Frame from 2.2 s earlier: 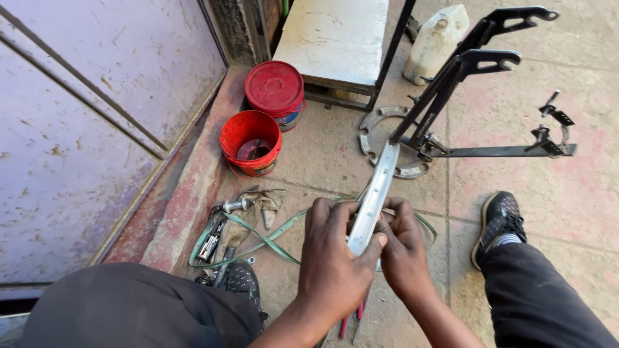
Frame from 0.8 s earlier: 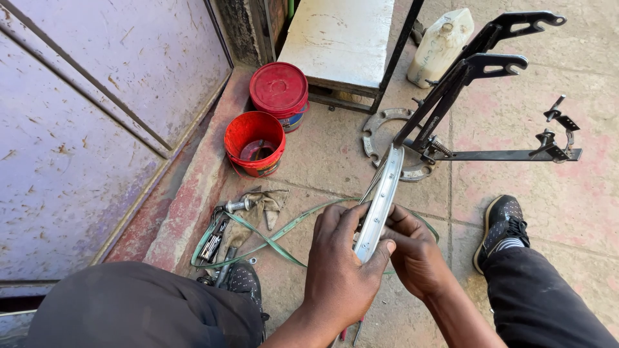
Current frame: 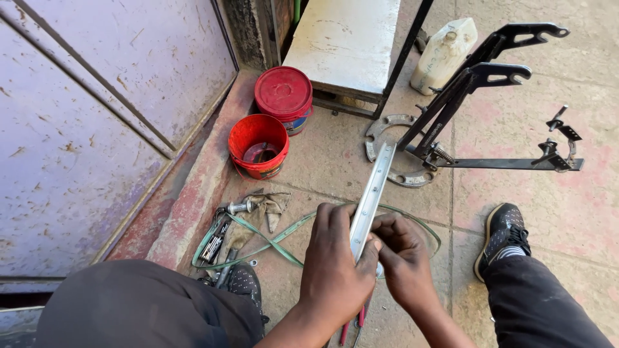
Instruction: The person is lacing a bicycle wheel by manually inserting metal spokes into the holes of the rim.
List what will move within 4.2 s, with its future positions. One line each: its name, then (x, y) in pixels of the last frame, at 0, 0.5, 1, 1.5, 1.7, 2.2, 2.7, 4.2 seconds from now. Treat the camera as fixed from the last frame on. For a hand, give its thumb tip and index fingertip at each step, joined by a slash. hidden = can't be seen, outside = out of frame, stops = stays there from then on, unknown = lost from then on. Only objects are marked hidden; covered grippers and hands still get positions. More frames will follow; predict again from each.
silver spoked bicycle wheel: (360, 237) (362, 237) (369, 237) (373, 237) (376, 237) (378, 239) (362, 233) (366, 232)
left hand: (373, 245)/(359, 211) (381, 238)/(359, 197) (382, 247)/(369, 204) (389, 245)/(376, 221) (398, 259)/(396, 227) (383, 261)/(383, 247) (384, 234)/(358, 219) (374, 246)/(375, 205)
right hand: (367, 237)/(366, 230) (374, 234)/(370, 210) (374, 246)/(369, 206) (389, 221)/(379, 209) (415, 212)/(400, 209) (393, 218)/(389, 210) (386, 225)/(378, 232) (374, 224)/(366, 203)

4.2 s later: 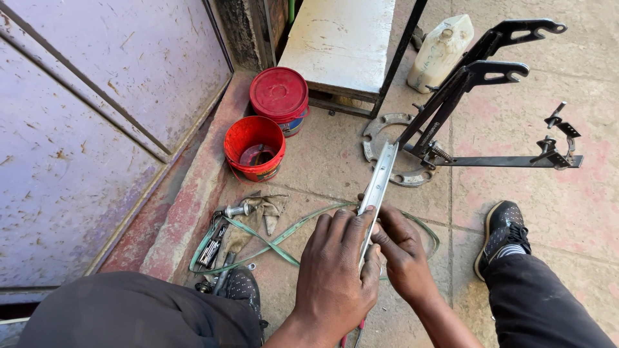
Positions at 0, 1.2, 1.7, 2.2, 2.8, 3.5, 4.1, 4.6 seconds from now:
silver spoked bicycle wheel: (364, 237) (367, 239) (367, 239) (378, 242) (371, 239) (373, 241) (370, 248) (370, 250)
left hand: (371, 253)/(372, 210) (375, 253)/(379, 215) (377, 254)/(378, 212) (386, 262)/(387, 217) (379, 257)/(381, 208) (402, 257)/(388, 212) (366, 238)/(372, 225) (383, 239)/(374, 238)
right hand: (372, 229)/(363, 207) (380, 225)/(367, 213) (380, 228)/(365, 216) (385, 220)/(383, 211) (407, 214)/(402, 209) (393, 216)/(387, 205) (394, 218)/(385, 209) (386, 227)/(394, 201)

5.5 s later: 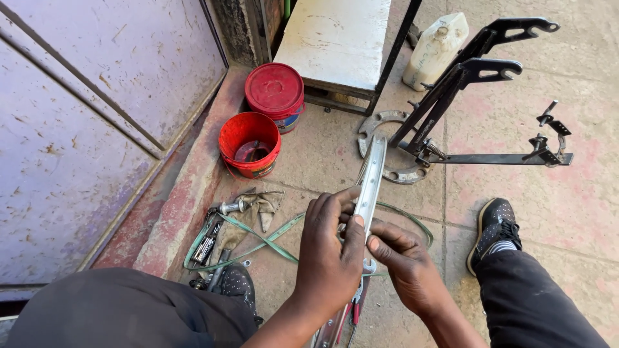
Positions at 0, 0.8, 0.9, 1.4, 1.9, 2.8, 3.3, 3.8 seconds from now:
silver spoked bicycle wheel: (354, 242) (377, 250) (376, 251) (361, 248) (350, 248) (370, 243) (365, 241) (363, 248)
small round metal spoke wrench: hidden (420, 207) (420, 211) (396, 225) (375, 277) outside stops
left hand: (357, 223)/(360, 195) (377, 253)/(381, 245) (377, 250)/(380, 245) (362, 236)/(365, 219) (358, 207)/(366, 213) (384, 245)/(373, 218) (379, 247)/(364, 221) (360, 225)/(364, 225)
right hand: (369, 244)/(357, 230) (416, 214)/(408, 222) (415, 215)/(405, 221) (392, 224)/(383, 233) (357, 314)/(362, 320) (389, 222)/(390, 214) (384, 222)/(376, 198) (393, 206)/(393, 191)

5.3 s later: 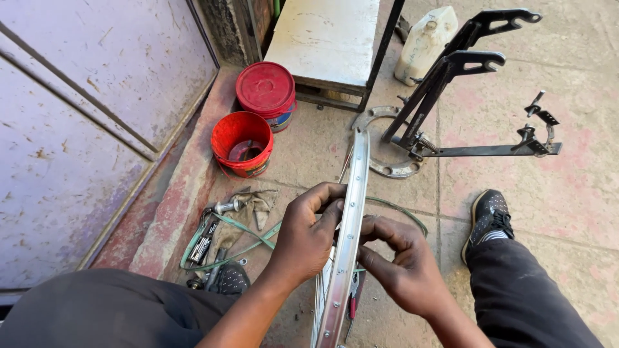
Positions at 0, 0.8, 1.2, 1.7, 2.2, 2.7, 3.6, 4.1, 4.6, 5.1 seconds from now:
silver spoked bicycle wheel: (342, 244) (332, 252) (333, 252) (331, 252) (334, 250) (336, 250) (340, 252) (349, 251) stops
left hand: (340, 208)/(354, 198) (341, 214)/(346, 208) (344, 214)/(342, 214) (343, 220)/(346, 207) (338, 215)/(339, 212) (343, 220)/(343, 215) (357, 218)/(352, 226) (357, 234)/(356, 233) (367, 241)/(356, 228) (360, 233)/(359, 232)
right hand: (354, 256)/(346, 247) (344, 241)/(341, 231) (344, 241)/(342, 231) (336, 250)/(335, 237) (338, 242)/(322, 239) (351, 244)/(342, 242) (366, 205)/(362, 196) (357, 210)/(363, 204) (362, 210)/(354, 200) (356, 211)/(357, 202)

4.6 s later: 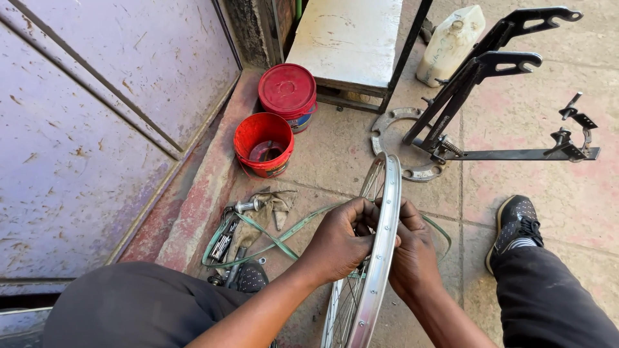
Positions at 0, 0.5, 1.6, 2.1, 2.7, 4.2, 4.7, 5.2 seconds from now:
left hand: (393, 244)/(382, 232) (386, 237)/(384, 236) (396, 246)/(381, 244) (385, 243)/(391, 239) (395, 246)/(382, 237) (372, 216)/(366, 215) (382, 223)/(373, 223) (393, 241)/(372, 234)
right hand: (386, 213)/(379, 203) (381, 215)/(381, 206) (381, 217)/(385, 211) (397, 219)/(386, 206) (392, 220)/(391, 206) (383, 202)/(374, 195) (384, 203)/(373, 200) (386, 209)/(371, 207)

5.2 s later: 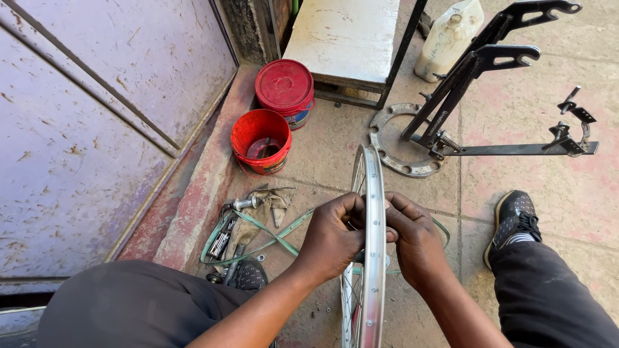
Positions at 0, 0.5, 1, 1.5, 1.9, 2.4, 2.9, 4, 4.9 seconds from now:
left hand: (391, 239)/(370, 231) (396, 233)/(379, 224) (360, 210)/(364, 191) (372, 223)/(375, 229) (338, 211)/(350, 202) (362, 206)/(364, 203) (360, 208)/(364, 203) (362, 210)/(355, 213) (374, 213)/(356, 214)
right hand: (384, 206)/(368, 204) (390, 211)/(388, 195) (381, 214)/(384, 196) (387, 201)/(384, 192) (375, 214)/(369, 211) (367, 230)/(369, 228) (368, 232)/(371, 226) (363, 237)/(365, 230) (364, 239)/(376, 241)

